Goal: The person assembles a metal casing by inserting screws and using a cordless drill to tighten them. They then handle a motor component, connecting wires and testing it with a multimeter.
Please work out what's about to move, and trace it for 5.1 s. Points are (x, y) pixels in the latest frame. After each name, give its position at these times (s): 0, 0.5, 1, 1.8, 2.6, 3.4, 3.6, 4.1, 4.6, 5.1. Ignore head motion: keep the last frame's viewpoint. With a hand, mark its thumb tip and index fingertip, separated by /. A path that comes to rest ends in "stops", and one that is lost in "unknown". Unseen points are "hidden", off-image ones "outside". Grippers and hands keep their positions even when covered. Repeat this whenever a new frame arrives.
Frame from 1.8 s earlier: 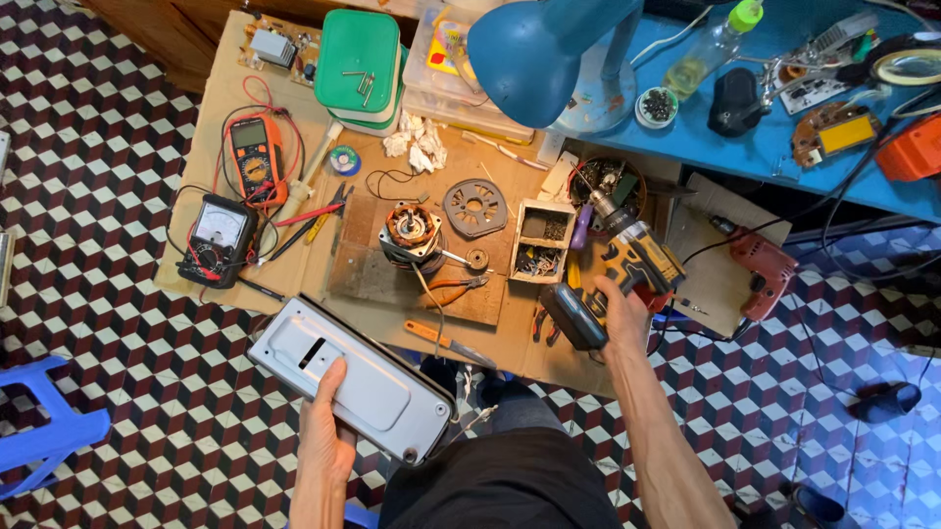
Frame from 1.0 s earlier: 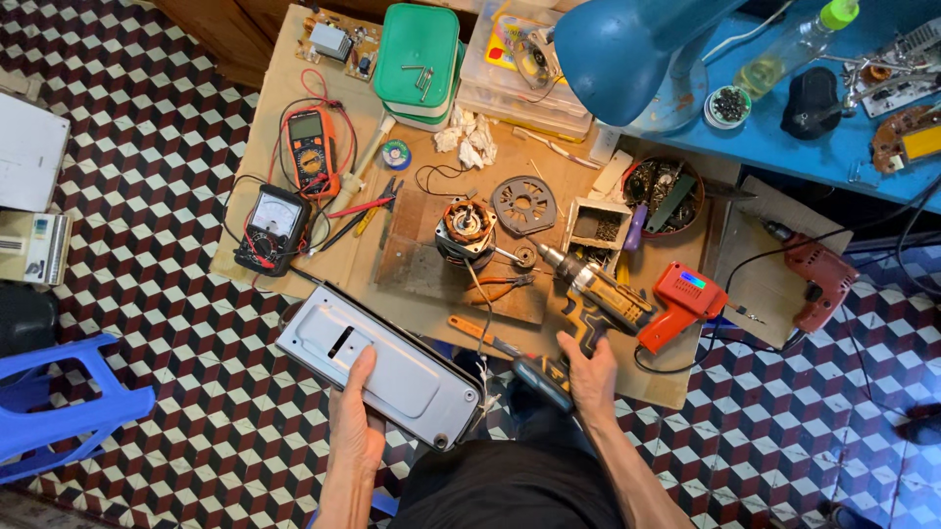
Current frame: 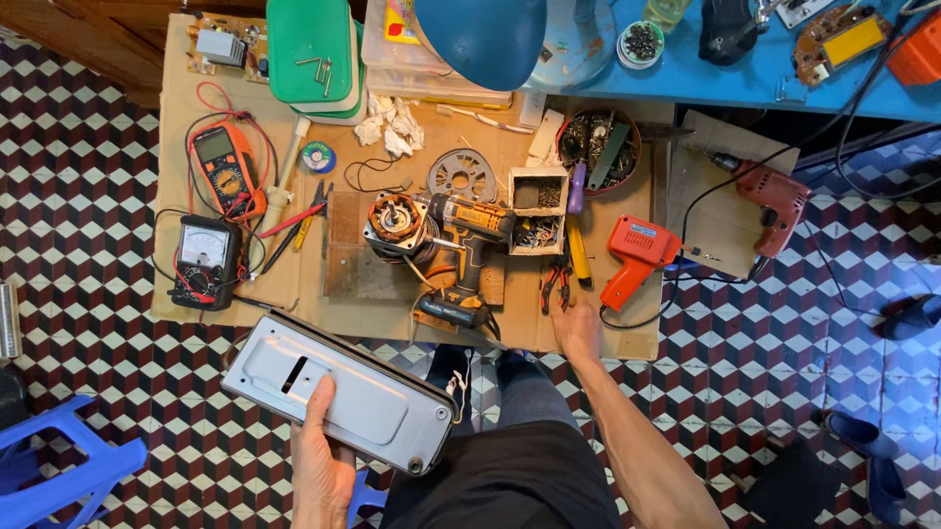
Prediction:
grey metal casing: (340, 392) (348, 392) (349, 396) (360, 407) (398, 413) (416, 397) (416, 397) (424, 399) (404, 391) (399, 389)
red and black pliers: (556, 282) (562, 310) (510, 312) stops
yellow utility knife: (578, 253) (578, 253) (578, 253) (551, 182) (508, 131) stops
left hand: (324, 388)/(313, 377) (333, 389)/(325, 382) (335, 393)/(329, 384) (343, 404)/(339, 394) (389, 405)/(378, 397) (410, 392)/(398, 381) (408, 391)/(396, 378) (410, 392)/(401, 375) (387, 386)/(374, 367) (383, 385)/(372, 368)
right hand: (558, 304)/(571, 301) (568, 337)/(574, 341) (565, 284)/(582, 272) (574, 216)/(579, 189) (560, 268)/(566, 258) (557, 314)/(558, 315) (552, 306)/(562, 303) (544, 312)/(543, 311) (514, 400)/(511, 392) (541, 366)/(537, 360)

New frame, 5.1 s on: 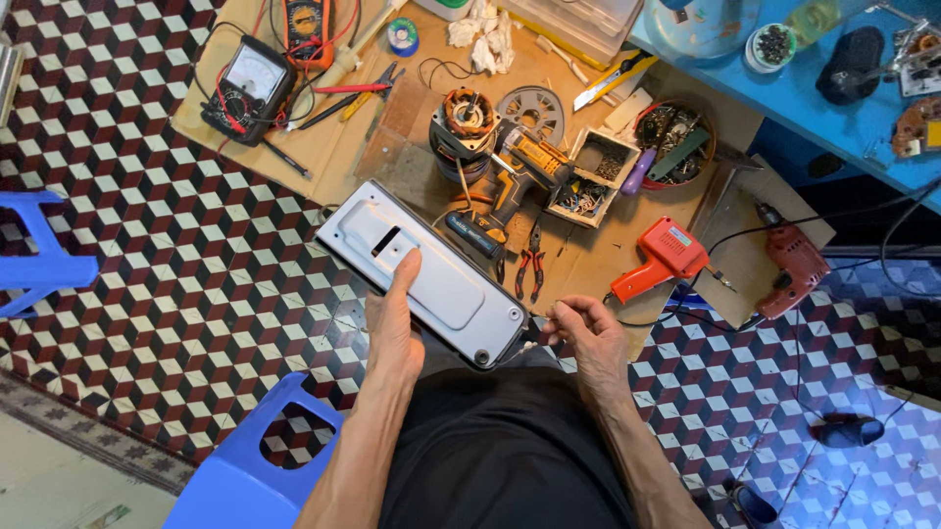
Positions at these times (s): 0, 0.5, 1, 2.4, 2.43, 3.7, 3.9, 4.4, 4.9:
grey metal casing: (423, 273) (419, 274) (424, 271) (421, 259) (421, 258) (438, 261) stops
orange soldering gun: (665, 256) (665, 256) (665, 256) (715, 262) (718, 269) (669, 237) stops
screw with rubber foot: hidden hidden hidden hidden hidden hidden (601, 274) (551, 292) (537, 308)
left hand: (414, 259)/(402, 246) (412, 259)/(398, 246) (416, 257)/(396, 245) (419, 246)/(400, 239) (419, 245)/(401, 238) (432, 249)/(417, 235) (431, 243)/(415, 231) (435, 249)/(418, 233) (440, 250)/(417, 236)
right hand: (564, 307)/(559, 303) (589, 259)/(586, 259) (604, 230)/(596, 229) (687, 304)/(682, 299) (690, 311)/(683, 306) (615, 258)/(620, 250) (607, 260)/(608, 252) (559, 304)/(554, 291) (538, 317)/(539, 300)

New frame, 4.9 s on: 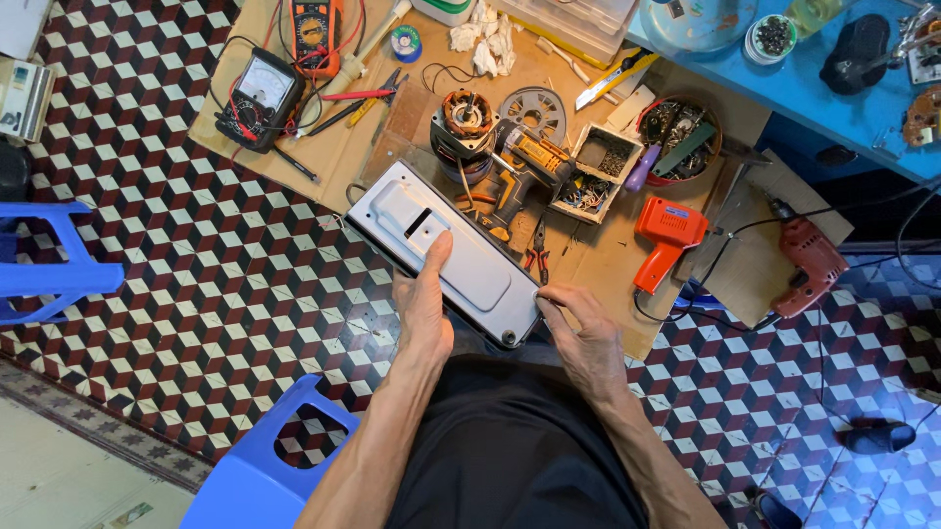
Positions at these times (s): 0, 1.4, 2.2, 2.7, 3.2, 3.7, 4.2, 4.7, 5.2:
grey metal casing: (445, 253) (433, 271) (446, 289) (446, 301) (445, 304) (447, 306) (445, 304) (446, 305) (442, 299)
screw with rubber foot: (540, 298) (529, 302) (523, 339) (518, 356) (512, 360) (516, 358) stops
small metal screw: hidden hidden (552, 232) (423, 216) stops
left hand: (443, 241)/(422, 229) (424, 257)/(410, 245) (442, 275)/(433, 259) (444, 286)/(439, 272) (445, 290)/(436, 276) (448, 289)/(441, 276) (447, 289)/(431, 275) (449, 289)/(433, 276) (445, 283)/(431, 272)
right hand: (541, 307)/(542, 290) (624, 262)/(642, 246) (563, 237)/(562, 234) (432, 220)/(428, 216) (431, 227)/(427, 221) (421, 227)/(432, 219) (416, 220)/(430, 212) (420, 216)/(439, 207) (592, 239)/(599, 229)

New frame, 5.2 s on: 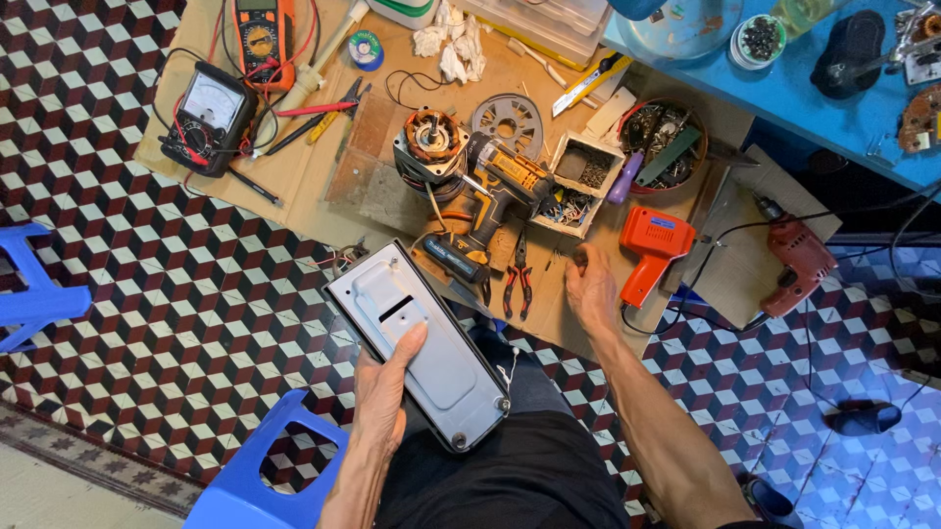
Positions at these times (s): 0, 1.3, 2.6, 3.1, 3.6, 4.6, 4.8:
grey metal casing: (416, 347) (419, 344) (429, 355) (432, 352) (434, 353) (432, 343) (427, 344)
small metal screw: (393, 264) (394, 263) (413, 263) stops
small metal screw: hidden (547, 266) (409, 329) (413, 330) (414, 327) (424, 314) (418, 314)
left hand: (418, 334)/(404, 314) (417, 332)/(408, 309) (437, 348)/(420, 318) (436, 347)/(421, 319) (439, 350)/(427, 320) (439, 340)/(425, 315) (437, 342)/(425, 316)
right hand: (572, 261)/(578, 250) (563, 278)/(556, 263) (413, 335)/(416, 322) (416, 348)/(421, 316) (419, 333)/(421, 322) (434, 323)/(441, 304) (552, 272)/(559, 263)

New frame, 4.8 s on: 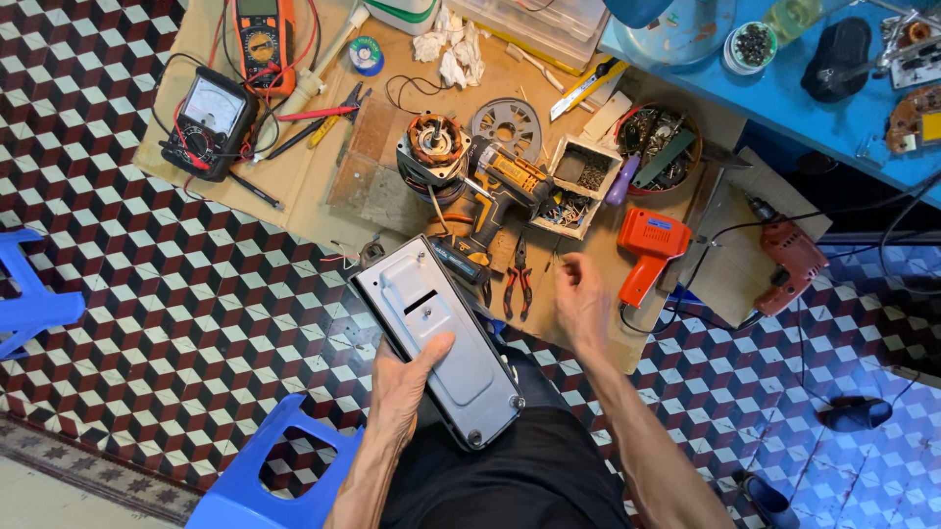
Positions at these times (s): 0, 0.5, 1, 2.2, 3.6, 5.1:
screw with rubber foot: (518, 401) (517, 400) (513, 402) (512, 400) (509, 406) (496, 413)
right hand: (556, 269)/(563, 260) (563, 256)/(567, 253) (569, 264)/(572, 260) (500, 268)/(498, 259) (391, 288)/(399, 278) (555, 279)/(555, 276)

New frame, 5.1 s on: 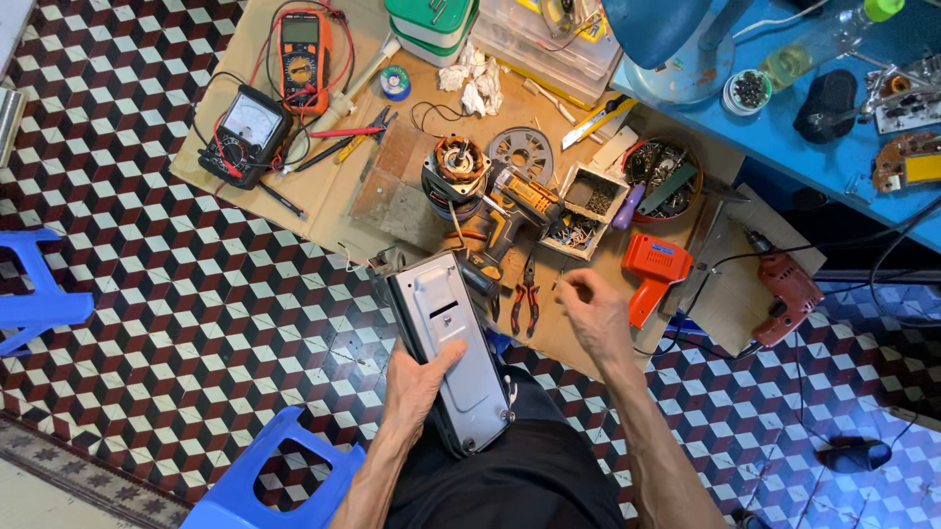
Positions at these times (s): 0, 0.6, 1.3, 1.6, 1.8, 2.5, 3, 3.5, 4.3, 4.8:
grey metal casing: (445, 351) (448, 354) (444, 360) (431, 366) (425, 366) (419, 365) (437, 370) (428, 377) (467, 365) (489, 371)
screw with rubber foot: (507, 414) (509, 415) (487, 431) (472, 438) (464, 439) (458, 444) (478, 447) (468, 450) (534, 426) (573, 411)
small metal screw: (447, 322) (445, 326) (458, 330) hidden hidden hidden hidden hidden hidden (477, 338)
left hand: (461, 345)/(440, 325) (460, 346)/(439, 331) (464, 354)/(433, 327) (455, 357)/(427, 328) (450, 358)/(418, 334) (452, 366)/(416, 337) (462, 366)/(427, 334) (451, 373)/(419, 346) (481, 361)/(461, 334) (499, 359)/(467, 344)
right hand: (564, 288)/(564, 286) (552, 268)/(562, 267) (448, 297)/(448, 283) (421, 297)/(427, 285) (412, 299)/(420, 290) (403, 298)/(417, 299) (417, 313)/(425, 300) (411, 322)/(422, 315) (441, 314)/(453, 304) (566, 268)/(562, 248)

